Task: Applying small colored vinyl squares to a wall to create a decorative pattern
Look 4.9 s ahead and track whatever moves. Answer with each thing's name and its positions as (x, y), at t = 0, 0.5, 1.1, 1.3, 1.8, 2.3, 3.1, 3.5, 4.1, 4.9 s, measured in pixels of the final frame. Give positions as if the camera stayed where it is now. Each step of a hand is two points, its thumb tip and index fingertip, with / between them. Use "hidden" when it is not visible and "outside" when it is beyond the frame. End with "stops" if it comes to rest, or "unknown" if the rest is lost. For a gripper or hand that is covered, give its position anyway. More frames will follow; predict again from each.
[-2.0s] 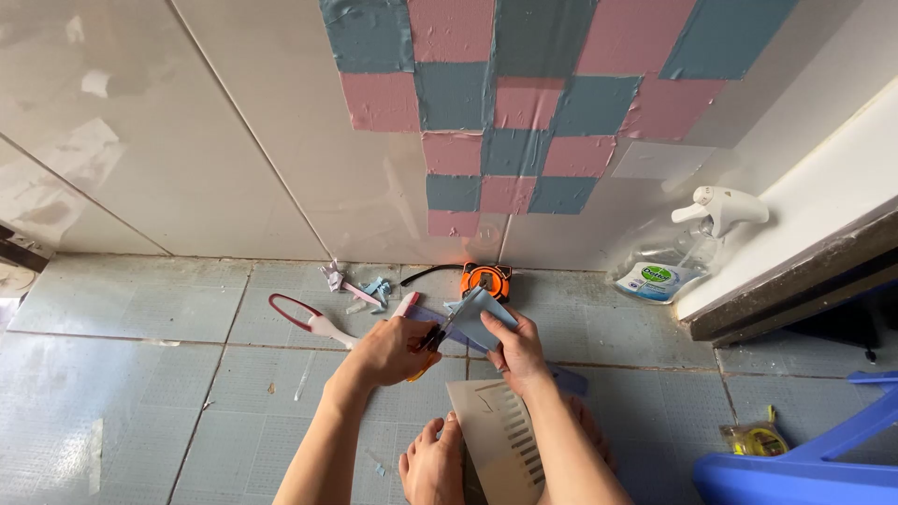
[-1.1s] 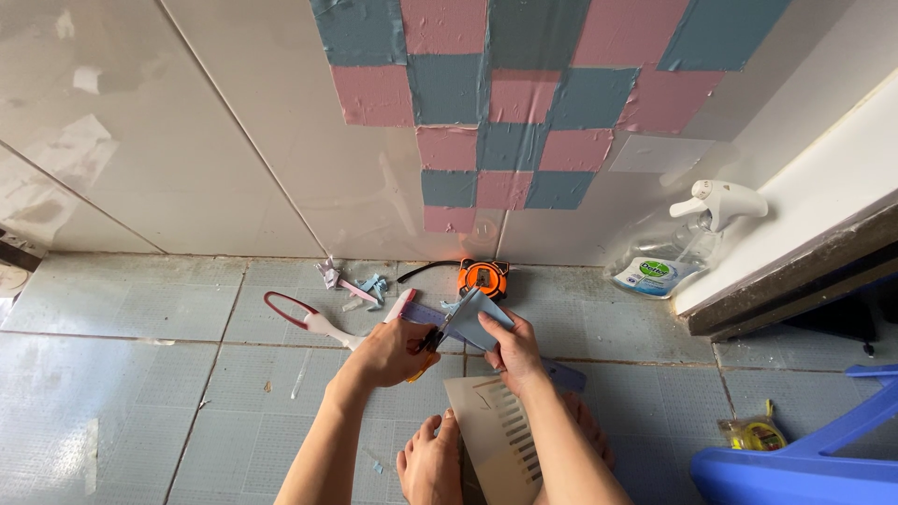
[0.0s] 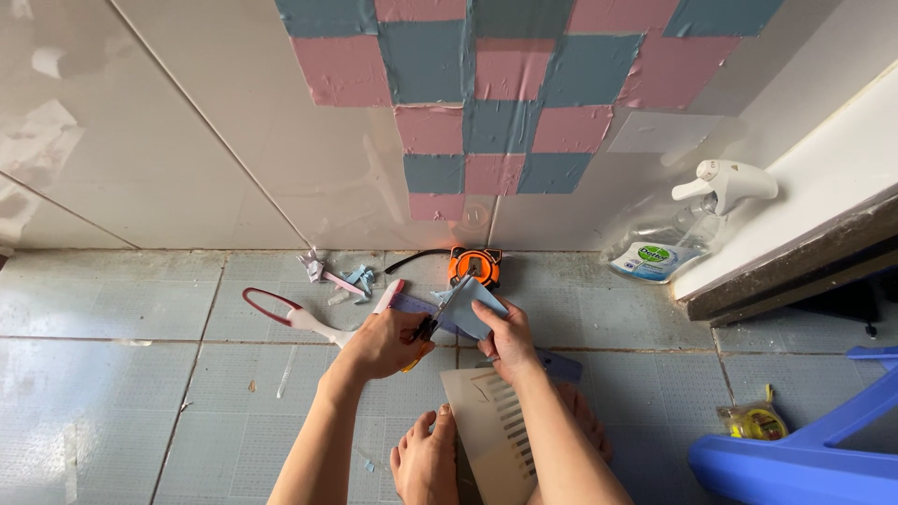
left hand: (424, 348)/(430, 323) (425, 350)/(425, 341) (425, 349)/(412, 350) (424, 348)/(418, 350) (419, 341)/(425, 335) (417, 336)/(419, 333) (415, 342)/(414, 341) stops
right hand: (472, 302)/(477, 310) (472, 301)/(476, 306) (469, 303)/(473, 307) (466, 303)/(470, 306) (467, 289)/(471, 292) stops

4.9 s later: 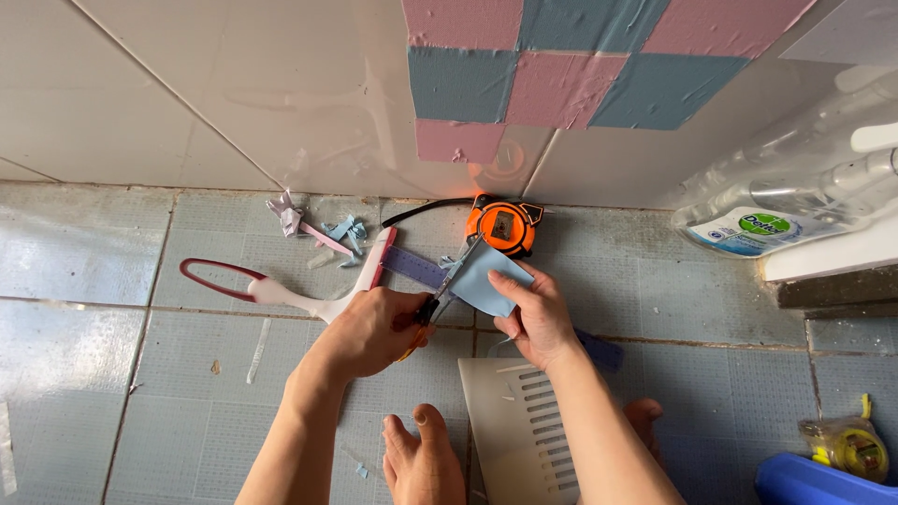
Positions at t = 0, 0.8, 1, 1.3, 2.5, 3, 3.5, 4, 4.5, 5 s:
light blue vinyl square: (488, 279) (457, 271) (454, 285) (394, 347) (407, 343) (412, 308) (451, 259) (452, 259) (453, 254) (459, 234)
orange-handled scissors: (429, 307) (445, 298) (453, 293) (470, 282) (473, 278) (467, 263) hidden hidden hidden (471, 346)
left hand: (416, 334)/(421, 338) (441, 325)/(427, 296) (456, 335)/(456, 322) (409, 329)/(434, 305) (436, 326)/(468, 309) (488, 341)/(481, 325) (486, 338)/(473, 331) (491, 335)/(468, 320) (496, 338)/(473, 302) (485, 333)/(466, 320)
right hand: (489, 271)/(490, 268) (467, 313)/(472, 267) (457, 330)/(439, 295) (424, 333)/(400, 314) (413, 355)/(400, 343) (416, 319)/(407, 309) (442, 270)/(445, 273) (447, 266)/(446, 272) (449, 256)/(444, 266) (467, 238)/(456, 243)

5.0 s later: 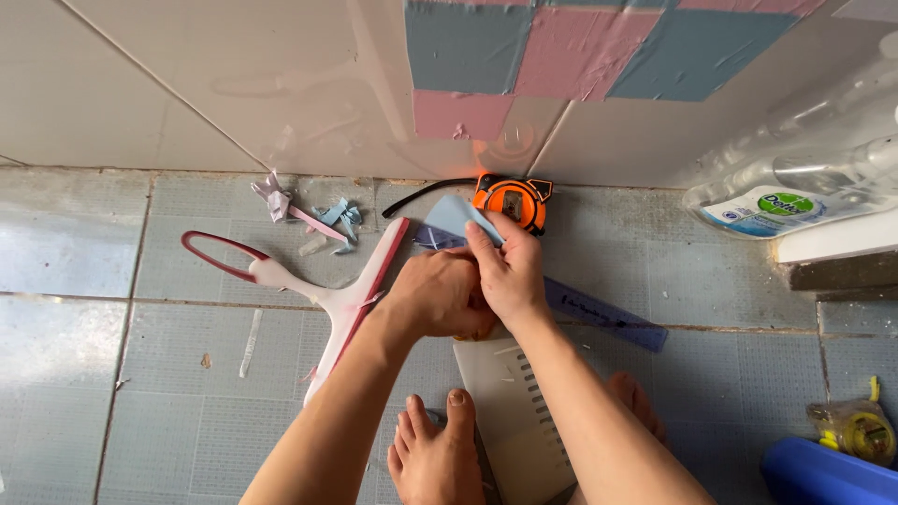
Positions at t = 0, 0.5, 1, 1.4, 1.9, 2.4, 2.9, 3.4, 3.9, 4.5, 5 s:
light blue vinyl square: (460, 219) (556, 157) (516, 171) (497, 191) (485, 218) (488, 222) (468, 220) (474, 170) (424, 91) (350, 34) (345, 10)
orange-handled scissors: (471, 334) (476, 303) stops
left hand: (487, 322)/(466, 308) (456, 142)/(439, 173) (472, 175)/(482, 200) (501, 225)/(482, 196) (472, 237)/(465, 238) (469, 243)/(461, 242) (454, 234)/(446, 236) (458, 195)/(437, 178) (422, 149)/(390, 101) (333, 50)/(329, 45) (322, 5)/outside
right hand: (469, 224)/(457, 228) (563, 173)/(558, 175) (524, 183)/(519, 180) (509, 197)/(506, 205) (491, 220)/(486, 224) (491, 222)/(488, 228) (481, 220)/(477, 222) (476, 191)/(483, 194) (451, 112)/(466, 115) (381, 24)/(403, 73) outside/(417, 4)

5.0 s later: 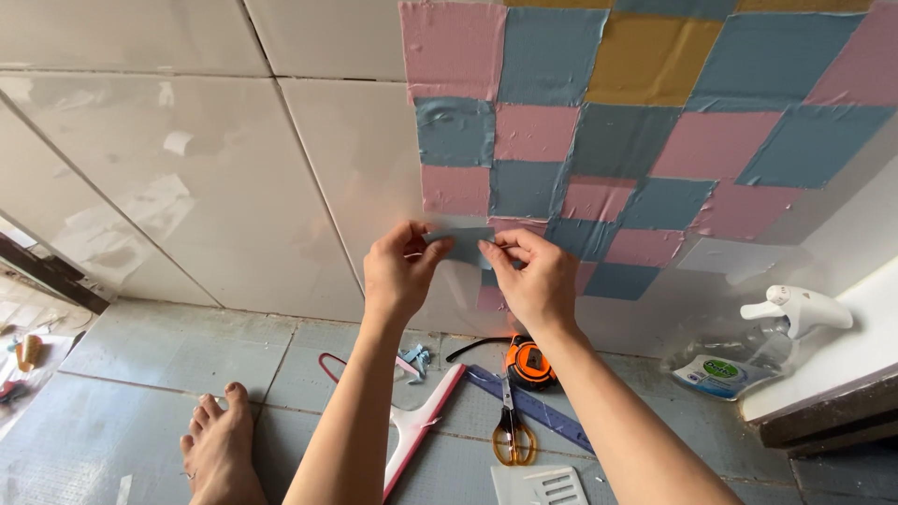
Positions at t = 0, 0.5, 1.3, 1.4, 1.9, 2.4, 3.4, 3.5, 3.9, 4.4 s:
light blue vinyl square: (460, 245) (453, 244) (447, 246) (446, 246) (443, 247) (450, 248) (452, 242) (451, 245) (450, 247) (442, 248)
left hand: (451, 243)/(437, 235) (439, 237)/(431, 237) (441, 228)/(432, 233) (442, 227)/(433, 234) (454, 227)/(426, 236) (450, 225)/(423, 242) (449, 224)/(422, 242) (449, 226)/(423, 243) (432, 234)/(422, 241) (457, 322)/(443, 317)
right hand: (485, 242)/(490, 245) (475, 235)/(481, 248) (473, 234)/(481, 249) (473, 232)/(482, 248) (472, 230)/(486, 257) (478, 230)/(499, 268) (480, 258)/(496, 292) (474, 246)/(494, 283) stops

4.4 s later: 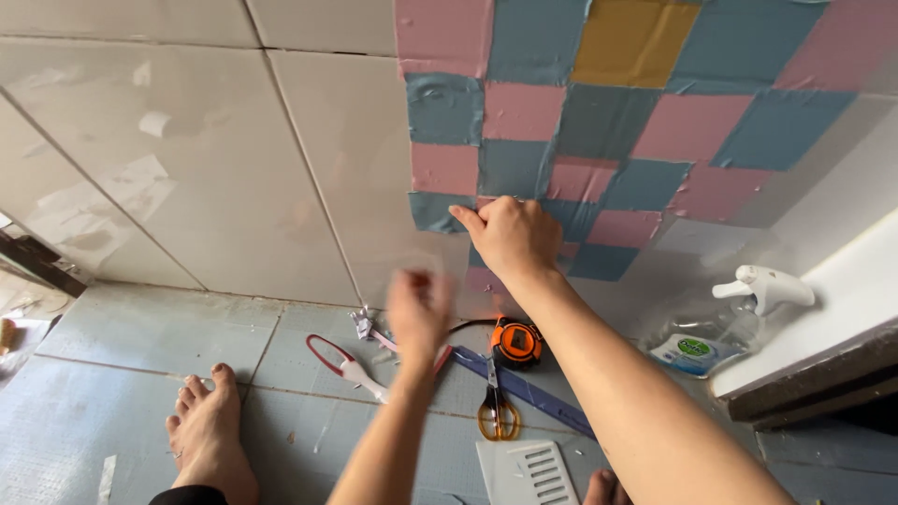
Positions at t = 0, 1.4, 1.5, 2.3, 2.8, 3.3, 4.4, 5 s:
white slotted plastic scraper: (526, 477) (427, 281) (420, 270) (409, 262) (407, 273) (421, 261) (483, 247) (483, 249)
left hand: (446, 286)/(432, 282) (427, 289)/(415, 278) (425, 281)/(413, 273) (410, 261)/(430, 228) (406, 275)/(430, 242) (432, 289)/(421, 235) (411, 197)/(406, 195) (423, 207)/(414, 202)
right hand: (461, 212)/(483, 243) (472, 211)/(489, 242) (474, 236)/(485, 247) (483, 263)/(454, 255) (475, 269)/(453, 264) (430, 293)/(468, 249) (493, 244)/(510, 272) (492, 239)/(508, 264)

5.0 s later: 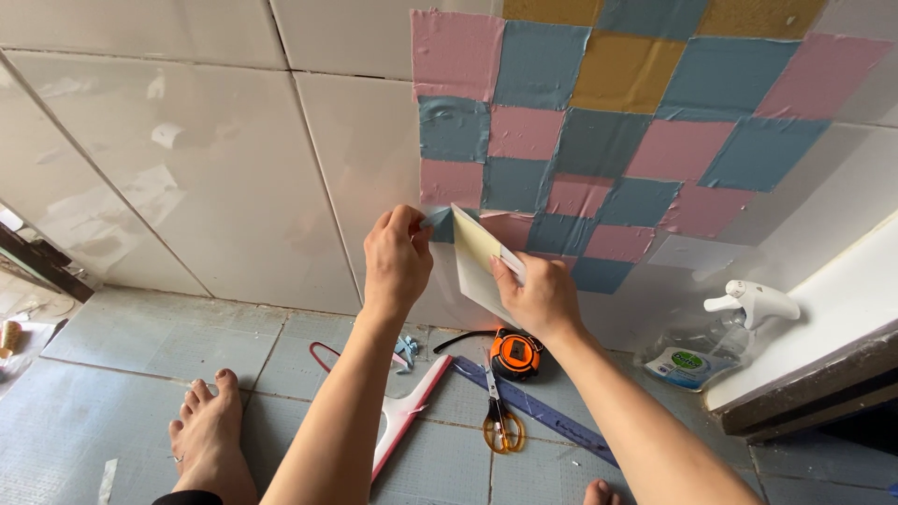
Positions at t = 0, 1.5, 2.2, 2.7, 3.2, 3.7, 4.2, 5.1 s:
light blue vinyl square: (442, 224) (437, 222) (439, 224) (448, 231) (507, 279) (576, 322) (529, 287) (536, 283)
white slotted plastic scraper: (487, 267) (481, 255) (486, 255) (500, 254) (552, 430) (545, 454) stops
left hand: (429, 229)/(420, 224) (427, 230)/(422, 227) (422, 229)/(419, 226) (433, 245)/(425, 242) (472, 280)/(460, 272) (533, 323)/(525, 306) (497, 296)/(489, 283) (502, 304)/(494, 302)
right hand: (493, 261)/(508, 285) (490, 250)/(507, 276) (497, 247)/(514, 269) (512, 249)/(531, 277) (529, 394)/(536, 382) (515, 339)/(521, 348) (519, 305)/(522, 307) (512, 301)/(524, 300)

